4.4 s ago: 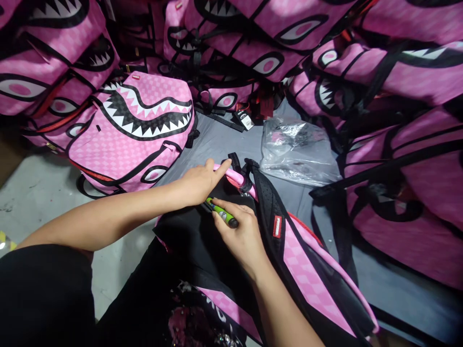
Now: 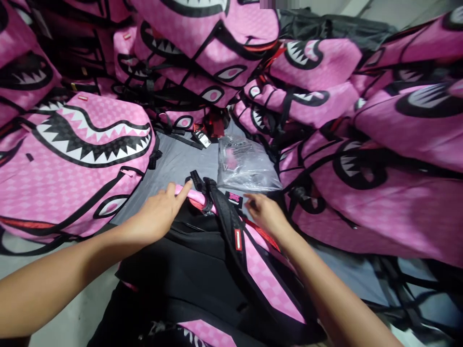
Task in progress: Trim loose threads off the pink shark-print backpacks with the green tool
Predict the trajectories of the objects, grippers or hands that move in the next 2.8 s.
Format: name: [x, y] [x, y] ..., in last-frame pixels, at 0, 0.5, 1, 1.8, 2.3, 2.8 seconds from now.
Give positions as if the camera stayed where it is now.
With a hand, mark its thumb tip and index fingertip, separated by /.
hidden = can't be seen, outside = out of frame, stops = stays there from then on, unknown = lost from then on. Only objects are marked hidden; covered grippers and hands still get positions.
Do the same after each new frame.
green thread-trimming tool: [229, 213] [249, 199] [243, 242] [228, 238] hidden hidden
pink shark-print backpack: [213, 270] [216, 272] [203, 285] [201, 280] [210, 273] [211, 297]
small black and pink tag: [234, 199] [238, 202] [211, 225] hidden hidden hidden
left hand: [166, 209]/[190, 183] [167, 209]/[190, 183] [173, 224]/[170, 183] [157, 236]/[150, 213] [157, 238]/[149, 212] [155, 249]/[149, 220]
right hand: [252, 202]/[246, 196] [244, 200]/[247, 202] [233, 233]/[222, 224] [185, 236]/[181, 236] [177, 239]/[171, 231] [170, 264]/[162, 253]

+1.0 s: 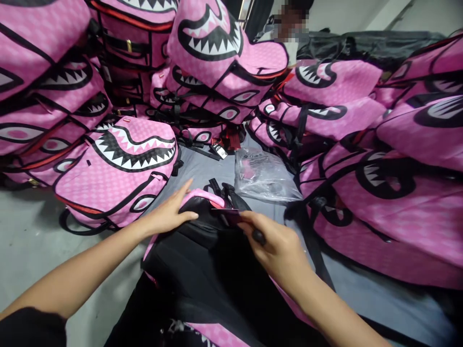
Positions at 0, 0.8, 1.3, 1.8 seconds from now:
green thread-trimming tool: [257, 234] [244, 237] hidden hidden
pink shark-print backpack: [221, 275] [218, 275] [227, 271] [228, 291]
left hand: [194, 220]/[193, 185] [179, 232]/[173, 212] [178, 234]/[171, 212] [178, 242]/[172, 217]
right hand: [248, 226]/[238, 218] [204, 232]/[200, 233] [198, 232]/[192, 226] [193, 249]/[185, 241]

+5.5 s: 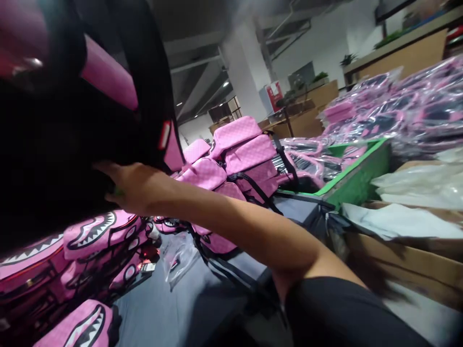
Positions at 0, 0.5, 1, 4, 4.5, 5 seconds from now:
green thread-trimming tool: [116, 193] [340, 336] outside hidden outside outside
pink shark-print backpack: [80, 116] [181, 155] hidden hidden [151, 199] [151, 199]
pink shark-print backpack: [80, 328] hidden hidden [144, 330] outside outside
right hand: [113, 202]/[100, 171] [325, 333]/[310, 316] outside unknown

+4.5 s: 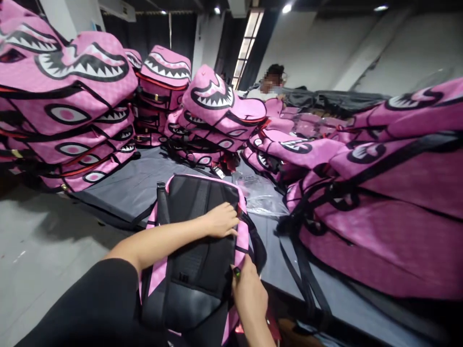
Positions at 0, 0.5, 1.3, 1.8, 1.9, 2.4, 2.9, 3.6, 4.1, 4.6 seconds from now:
green thread-trimming tool: [237, 273] [238, 274] [257, 238] [252, 238] [251, 238] [251, 241] [249, 238] [250, 239] [267, 249] hidden
pink shark-print backpack: [195, 253] [196, 251] [197, 231] [197, 228] [197, 227] [197, 228] [197, 227] [198, 229] [195, 227] [216, 303]
left hand: [240, 237]/[233, 225] [232, 217]/[224, 205] [227, 236]/[224, 229] [228, 236]/[224, 230] [228, 236]/[223, 230] [228, 236]/[223, 229] [228, 235]/[223, 229] [228, 235]/[224, 229] [227, 241]/[219, 229] [232, 252]/[231, 237]
right hand: [238, 269]/[243, 258] [241, 267]/[243, 256] [241, 232]/[243, 238] [236, 232]/[238, 236] [235, 232]/[236, 237] [235, 234]/[237, 236] [234, 233]/[237, 236] [235, 234]/[237, 236] [244, 239]/[246, 242] unknown

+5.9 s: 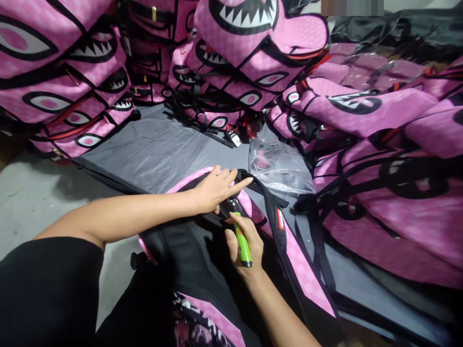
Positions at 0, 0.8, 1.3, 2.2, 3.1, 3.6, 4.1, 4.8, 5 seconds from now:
green thread-trimming tool: [242, 241] [241, 217] [240, 215] [230, 214] [226, 208] [224, 206] stops
pink shark-print backpack: [231, 260] [219, 253] [218, 245] [227, 250] [224, 240] [219, 238] [219, 236] stops
left hand: [219, 209]/[250, 178] [225, 197]/[243, 176] [217, 190]/[237, 169] [202, 187]/[232, 169] [200, 184]/[219, 161] stops
right hand: [227, 230]/[231, 214] [231, 220]/[226, 212] [233, 216]/[225, 207] [223, 214]/[216, 205] [218, 209]/[211, 201] [216, 205]/[211, 199] stops

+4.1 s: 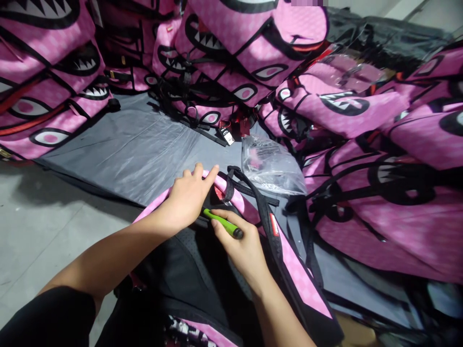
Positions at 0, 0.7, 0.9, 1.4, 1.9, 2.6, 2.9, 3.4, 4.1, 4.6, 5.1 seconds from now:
green thread-trimming tool: [224, 224] [225, 223] [225, 222] [229, 227] [224, 232] [176, 256] [169, 259] [172, 256] [173, 248] [169, 230] [177, 234]
pink shark-print backpack: [221, 260] [222, 257] [223, 256] [227, 258] [231, 270] [222, 279] [218, 279] [220, 273] [221, 267] [220, 258] [215, 259]
left hand: [196, 194]/[216, 167] [196, 194]/[216, 167] [196, 194]/[216, 167] [195, 196]/[216, 168] [190, 201]/[211, 170] [161, 225]/[177, 174] [149, 231]/[173, 176] [147, 219]/[174, 180] [149, 212]/[174, 176] stops
right hand: [216, 221]/[211, 215] [219, 221]/[214, 214] [219, 221]/[213, 214] [219, 222]/[214, 216] [213, 226]/[207, 219] [170, 256]/[165, 246] [167, 259]/[161, 250] [166, 255]/[160, 242] [169, 247]/[160, 235] [162, 230]/[157, 220] [172, 233]/[168, 224]

